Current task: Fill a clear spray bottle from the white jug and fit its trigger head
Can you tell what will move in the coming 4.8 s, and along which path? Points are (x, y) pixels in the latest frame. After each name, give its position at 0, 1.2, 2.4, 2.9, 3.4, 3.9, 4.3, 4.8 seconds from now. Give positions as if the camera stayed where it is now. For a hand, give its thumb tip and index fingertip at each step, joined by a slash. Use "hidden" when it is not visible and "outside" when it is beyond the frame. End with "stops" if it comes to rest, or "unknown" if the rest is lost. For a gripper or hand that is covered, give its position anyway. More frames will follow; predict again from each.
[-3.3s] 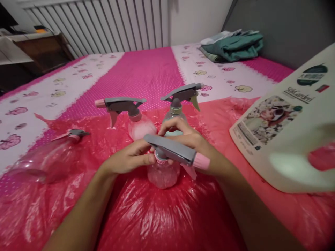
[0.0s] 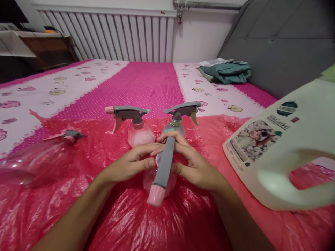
left hand: (163, 164)/(166, 166) (160, 165)/(170, 155) (163, 168)/(170, 163) (164, 172)/(171, 163) (164, 167)/(173, 156) (165, 167)/(169, 164) (164, 165)/(171, 160) (164, 171)/(173, 149)
right hand: (162, 168)/(152, 157) (164, 174)/(154, 159) (162, 175)/(157, 162) (159, 173)/(157, 159) (159, 175)/(156, 158) (157, 172)/(161, 157) (164, 173)/(155, 158) (161, 175)/(156, 160)

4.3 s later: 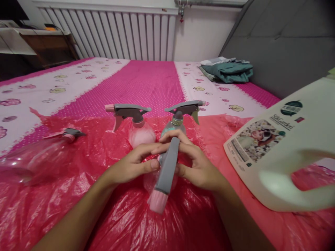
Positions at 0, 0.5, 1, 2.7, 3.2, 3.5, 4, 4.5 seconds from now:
left hand: (164, 165)/(172, 160) (164, 170)/(174, 148) (166, 170)/(170, 155) unknown
right hand: (164, 173)/(155, 157) (161, 174)/(157, 159) (159, 175)/(156, 160) (165, 164)/(156, 157) (165, 163)/(159, 156) (163, 167)/(158, 157) (166, 174)/(155, 153) (160, 171)/(160, 158)

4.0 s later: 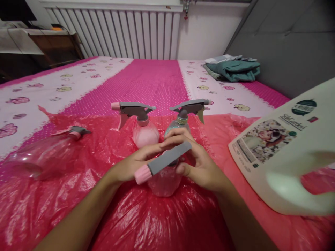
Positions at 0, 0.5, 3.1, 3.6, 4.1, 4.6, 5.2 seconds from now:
right hand: (171, 172)/(160, 151) (165, 169)/(165, 157) (163, 173)/(170, 155) (162, 173)/(164, 157) (161, 178)/(165, 155) (160, 180)/(170, 161) (169, 177)/(163, 161)

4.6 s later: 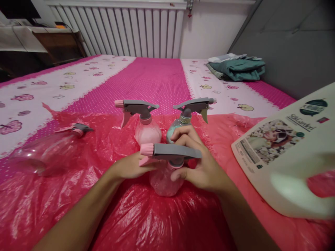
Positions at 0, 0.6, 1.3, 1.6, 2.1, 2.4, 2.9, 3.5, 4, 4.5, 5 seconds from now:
right hand: (163, 179)/(173, 160) (173, 176)/(166, 159) (165, 181)/(171, 162) (170, 178)/(166, 160) (166, 176)/(168, 159) (169, 170)/(163, 159) (162, 181)/(176, 160) (163, 175)/(171, 159) (172, 164)/(170, 164) (168, 165)/(172, 160) (168, 162)/(175, 167)

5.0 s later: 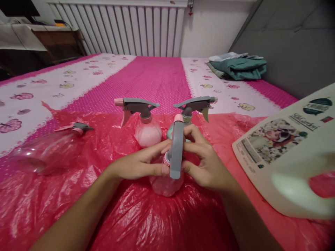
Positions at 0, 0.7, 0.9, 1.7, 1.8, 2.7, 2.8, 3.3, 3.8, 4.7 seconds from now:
left hand: (176, 172)/(175, 164) (170, 205)/(187, 152) (170, 201)/(186, 151) (183, 197)/(193, 150) (182, 196)/(193, 149) (174, 201)/(191, 157) (174, 199)/(191, 155) (176, 191)/(184, 163) (172, 199)/(190, 160) (176, 207)/(183, 174)
right hand: (168, 161)/(176, 166) (172, 163)/(168, 158) (170, 160)/(165, 160) (166, 156)/(166, 151) (167, 156)/(166, 153) (167, 162)/(163, 157) (165, 160)/(164, 155) (165, 156)/(161, 153) (178, 148)/(176, 148) (186, 142)/(190, 144)

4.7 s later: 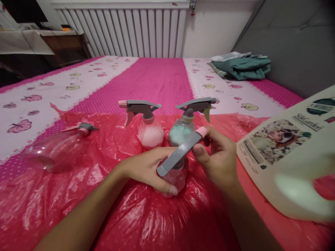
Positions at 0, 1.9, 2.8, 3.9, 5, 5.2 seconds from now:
round clear spray bottle with grey and pink trigger head: (176, 166) hidden (92, 129) stops
taller clear pink spray bottle with trigger head: (60, 148) (60, 148) (60, 148) (60, 148) (181, 177) (184, 176)
left hand: (178, 204)/(185, 174) outside/(132, 194) (110, 126)/(108, 120) (24, 152)/outside (188, 214)/(179, 172) (186, 208)/(186, 178)
right hand: (187, 142)/(192, 144) (196, 144)/(183, 156) (173, 153)/(173, 163) (153, 188)/(154, 175) (188, 203)/(182, 170) (181, 207)/(185, 177)

